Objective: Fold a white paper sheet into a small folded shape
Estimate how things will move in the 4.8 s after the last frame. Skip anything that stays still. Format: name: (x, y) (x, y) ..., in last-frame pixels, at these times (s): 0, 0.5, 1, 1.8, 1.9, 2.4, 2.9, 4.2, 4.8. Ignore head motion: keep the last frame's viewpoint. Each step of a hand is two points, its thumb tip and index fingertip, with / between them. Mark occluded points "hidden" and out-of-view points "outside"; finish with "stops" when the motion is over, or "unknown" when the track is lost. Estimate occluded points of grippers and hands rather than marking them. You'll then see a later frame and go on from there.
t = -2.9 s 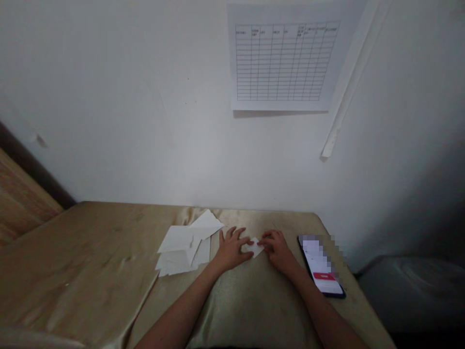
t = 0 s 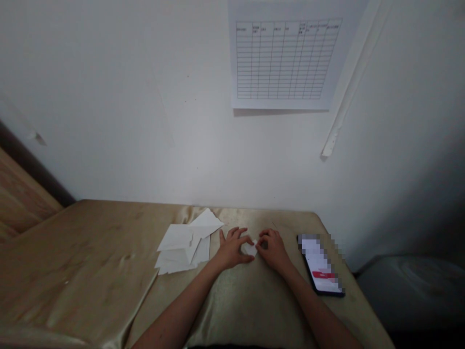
right hand: (259, 245)/(258, 246) (260, 245)/(258, 245) (257, 250)/(260, 243) (262, 242)/(259, 243) (262, 242)/(259, 243) (260, 248)/(260, 243) (255, 259)/(258, 244) (261, 249)/(259, 243) (262, 243)/(259, 243)

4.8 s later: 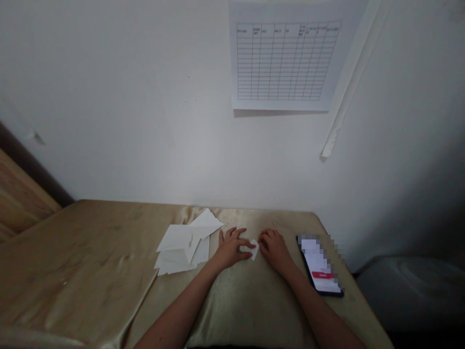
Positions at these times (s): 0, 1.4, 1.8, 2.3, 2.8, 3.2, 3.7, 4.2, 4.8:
left hand: (250, 258)/(253, 247) (251, 258)/(254, 249) (249, 257)/(252, 248) (251, 253)/(249, 249) (249, 245)/(250, 244) stops
right hand: (261, 243)/(258, 243) (254, 263)/(257, 243) (260, 254)/(256, 245) (258, 253)/(255, 248) (258, 246)/(258, 247) stops

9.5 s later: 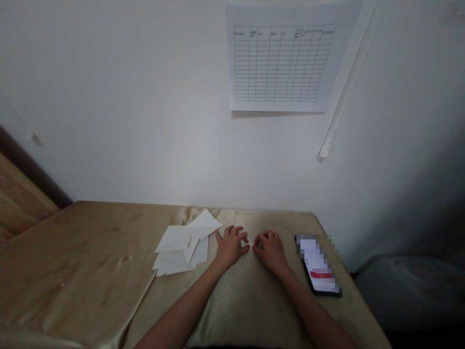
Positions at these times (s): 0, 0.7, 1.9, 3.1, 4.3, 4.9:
small folded white paper: (249, 243) (248, 244) (254, 250) stops

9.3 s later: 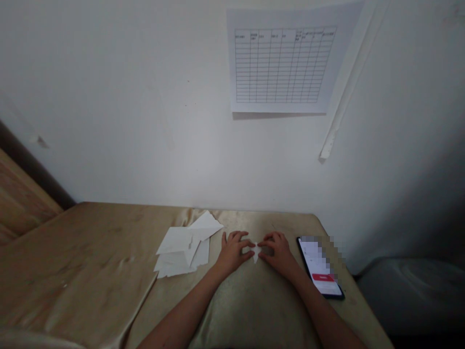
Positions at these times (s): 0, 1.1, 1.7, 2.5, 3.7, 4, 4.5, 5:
right hand: (261, 255)/(258, 246) (261, 255)/(257, 246) (261, 249)/(259, 249) (262, 261)/(257, 258) (262, 249)/(260, 249) (262, 248)/(260, 247) (264, 250)/(259, 245) (263, 247)/(262, 248)

